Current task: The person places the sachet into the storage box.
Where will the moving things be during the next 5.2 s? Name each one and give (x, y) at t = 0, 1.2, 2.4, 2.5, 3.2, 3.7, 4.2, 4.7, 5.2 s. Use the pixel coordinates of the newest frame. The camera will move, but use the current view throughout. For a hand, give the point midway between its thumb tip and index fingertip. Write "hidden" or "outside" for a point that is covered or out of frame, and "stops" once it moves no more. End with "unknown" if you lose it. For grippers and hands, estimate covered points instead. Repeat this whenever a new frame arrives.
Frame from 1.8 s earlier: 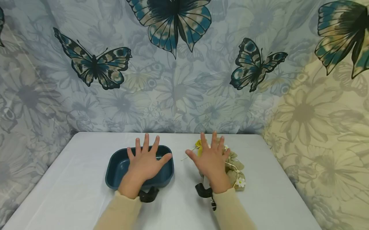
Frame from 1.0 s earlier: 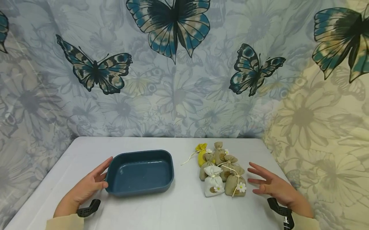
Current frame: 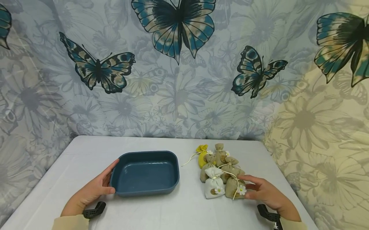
beige sachet with white flower: (235, 186) (239, 185) (204, 144) (194, 144) (149, 156) (142, 162) (142, 164) (134, 163) (132, 163)
right hand: (247, 186) (246, 185) (210, 144) (201, 144) (153, 157) (146, 164) (151, 165) (142, 164) (140, 163)

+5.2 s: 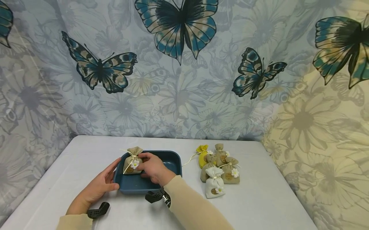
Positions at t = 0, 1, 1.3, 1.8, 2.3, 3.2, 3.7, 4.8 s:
white sachet with white flower: (214, 184) (214, 184) (214, 184) (215, 185) (214, 186) (213, 187) (213, 187) (203, 161)
right hand: (141, 163) (224, 160) (232, 169) (225, 184) (222, 189) (219, 189) (220, 189) (211, 163)

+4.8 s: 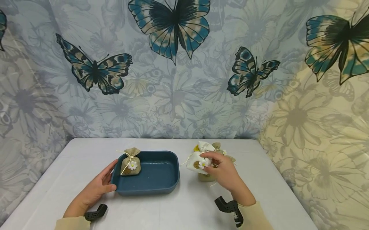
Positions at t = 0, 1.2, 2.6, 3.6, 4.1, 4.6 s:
white sachet with white flower: (199, 160) (151, 160) stops
right hand: (207, 162) (157, 163) (159, 161) (224, 158) (215, 168) (211, 175)

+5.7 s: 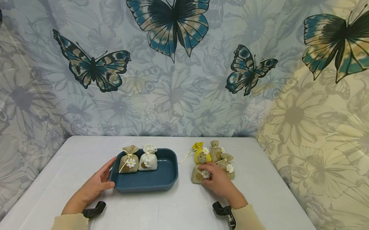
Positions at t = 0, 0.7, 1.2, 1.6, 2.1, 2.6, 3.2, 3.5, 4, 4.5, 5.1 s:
beige sachet with white flower: (201, 172) (201, 172) (203, 169) (202, 166) (203, 164) (200, 163) (168, 151) (155, 157) (162, 161) stops
right hand: (205, 176) (206, 175) (208, 171) (208, 168) (209, 167) (206, 166) (175, 152) (162, 159) (167, 164) (170, 161) (169, 162)

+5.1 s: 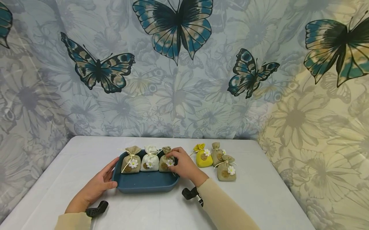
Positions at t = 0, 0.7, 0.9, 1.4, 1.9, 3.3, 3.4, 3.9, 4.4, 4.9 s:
right hand: (171, 163) (194, 161) (211, 161) (239, 160) (238, 165) (231, 172) (231, 173) (231, 173) stops

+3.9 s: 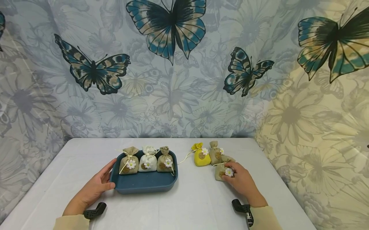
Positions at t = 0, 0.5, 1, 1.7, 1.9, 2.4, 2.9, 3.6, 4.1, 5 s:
beige sachet with white flower: (224, 171) (223, 171) (222, 172) (218, 167) (216, 167) (202, 162) (168, 161) (140, 171) (130, 177) (125, 178)
right hand: (229, 171) (228, 171) (226, 172) (223, 167) (220, 167) (207, 161) (175, 161) (144, 169) (138, 176) (133, 179)

